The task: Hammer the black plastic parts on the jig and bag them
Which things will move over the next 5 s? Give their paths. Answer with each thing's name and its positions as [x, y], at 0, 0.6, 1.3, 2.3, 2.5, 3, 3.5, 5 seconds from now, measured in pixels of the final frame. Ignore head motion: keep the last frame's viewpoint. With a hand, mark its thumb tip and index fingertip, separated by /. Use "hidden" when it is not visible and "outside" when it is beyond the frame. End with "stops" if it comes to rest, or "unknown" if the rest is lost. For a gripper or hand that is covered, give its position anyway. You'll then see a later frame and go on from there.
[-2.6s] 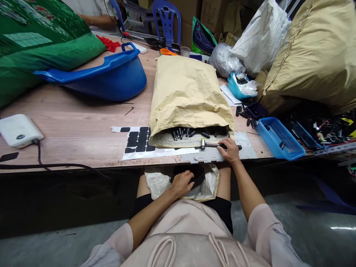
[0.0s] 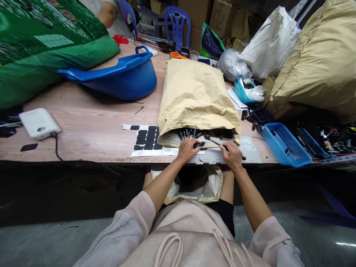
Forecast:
black plastic part: hidden hidden hidden [195, 133] [194, 144] [195, 145] [194, 145] [198, 159]
left hand: [200, 146]/[200, 145] [198, 149]/[198, 147] [200, 177]/[200, 175] [194, 136]/[193, 134] [193, 146]/[193, 144] [196, 147]/[195, 145] [196, 146]/[196, 145] [199, 162]/[199, 160]
right hand: [221, 146]/[220, 146] [221, 146]/[222, 145] [221, 146]/[222, 145] [221, 146]/[222, 145] [221, 146]/[222, 146] [221, 146]/[219, 144] [216, 151]/[213, 148] [222, 146]/[221, 144]

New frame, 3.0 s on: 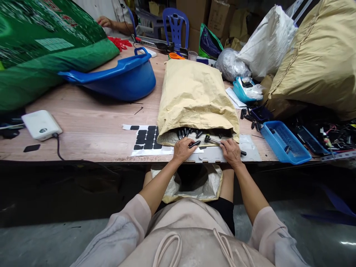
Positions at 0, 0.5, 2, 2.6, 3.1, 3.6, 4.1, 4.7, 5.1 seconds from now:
small metal hammer: [221, 145] [213, 148] [221, 144] [220, 144] [221, 145] [221, 144] [221, 144] [222, 144] [216, 145]
black plastic part: [194, 144] [194, 144] [197, 158] hidden hidden hidden hidden hidden hidden
left hand: [195, 146]/[194, 144] [196, 145]/[195, 143] [198, 160]/[198, 158] [194, 181]/[195, 178] [201, 136]/[202, 135] [199, 145]/[199, 141] [194, 145]/[198, 143] [197, 145]/[197, 143] [198, 145]/[197, 143]
right hand: [220, 144]/[219, 142] [215, 149]/[212, 147] [221, 145]/[220, 143] [221, 145]/[220, 143] [221, 145]/[220, 143] [221, 145]/[220, 143] [221, 144]/[220, 143] [223, 143]/[221, 143] [218, 146]/[215, 144]

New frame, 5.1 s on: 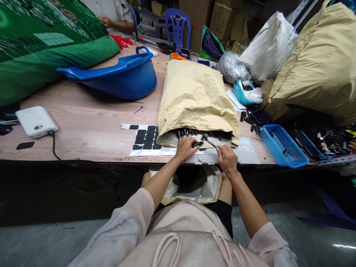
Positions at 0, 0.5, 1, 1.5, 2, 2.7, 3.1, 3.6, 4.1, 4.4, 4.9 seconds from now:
black plastic part: hidden hidden hidden hidden hidden [183, 129] [181, 132] [197, 144] stops
left hand: [197, 146]/[197, 144] [197, 146]/[196, 144] [197, 146]/[196, 145] [199, 149]/[198, 147] [195, 179]/[196, 175] [188, 131]/[182, 129] [185, 132]/[184, 132] [196, 146]/[195, 145] stops

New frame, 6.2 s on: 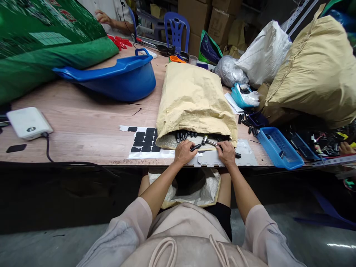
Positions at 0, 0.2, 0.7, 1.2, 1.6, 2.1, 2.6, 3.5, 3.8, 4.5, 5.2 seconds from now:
small metal hammer: [218, 146] [217, 146] [217, 145] [217, 146] [216, 145] [217, 146] [219, 145] [211, 150] [218, 143] stops
black plastic part: [195, 148] [195, 148] [200, 181] hidden hidden hidden hidden hidden hidden hidden hidden
black plastic part: hidden hidden hidden hidden [186, 134] [194, 145] [195, 144] [195, 145] [196, 145] [200, 172] hidden
left hand: [195, 149]/[195, 148] [196, 149]/[195, 148] [200, 183]/[200, 181] [199, 174]/[199, 174] [188, 136]/[185, 135] [194, 148]/[193, 146] [195, 147]/[195, 145] [196, 147]/[195, 145] [195, 147]/[196, 145] [200, 173]/[200, 171] [189, 149]/[189, 150]
right hand: [217, 146]/[216, 145] [217, 146]/[216, 145] [217, 146]/[216, 145] [217, 146]/[216, 144] [217, 146]/[216, 145] [218, 145]/[216, 144] [219, 145]/[217, 144] [212, 148]/[209, 148] [217, 142]/[215, 142] stops

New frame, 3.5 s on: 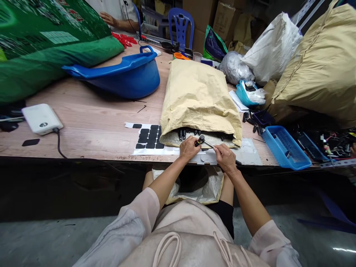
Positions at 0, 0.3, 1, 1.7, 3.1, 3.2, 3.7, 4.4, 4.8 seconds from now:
small metal hammer: [214, 148] [222, 142] [220, 142] [220, 142] [221, 144] [220, 146] [213, 150] [220, 142] [220, 143]
black plastic part: [198, 142] [200, 142] [203, 170] hidden hidden hidden hidden hidden hidden
black plastic part: hidden hidden hidden hidden [199, 143] [199, 143] [197, 143] [199, 143] [204, 182]
left hand: [199, 145]/[199, 143] [199, 145]/[199, 143] [203, 171]/[204, 168] [193, 147]/[192, 147] [199, 146]/[198, 144] [199, 146]/[198, 144] [199, 145]/[199, 144] [199, 146]/[198, 145] [204, 182]/[204, 181]
right hand: [215, 146]/[213, 146] [221, 140]/[219, 140] [219, 142]/[218, 142] [219, 142]/[218, 141] [222, 144]/[220, 143] [221, 146]/[218, 145] [215, 148]/[213, 150] [218, 142]/[218, 142] [218, 143]/[218, 142]

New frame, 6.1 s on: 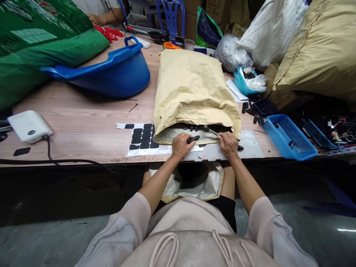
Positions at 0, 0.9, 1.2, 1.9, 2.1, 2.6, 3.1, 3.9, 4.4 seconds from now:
small metal hammer: [219, 136] [210, 144] [218, 137] stops
black plastic part: [192, 139] [192, 140] [194, 139] [197, 153] [201, 177] hidden hidden hidden hidden
left hand: [194, 142]/[193, 140] [194, 142]/[194, 140] [194, 141]/[194, 140] [196, 156]/[197, 154] [200, 179]/[201, 177] [200, 170]/[200, 170] [197, 129]/[196, 127] [192, 140]/[193, 140] [192, 144]/[192, 141]
right hand: [219, 136]/[218, 136] [210, 141]/[209, 142] [216, 136]/[215, 137] stops

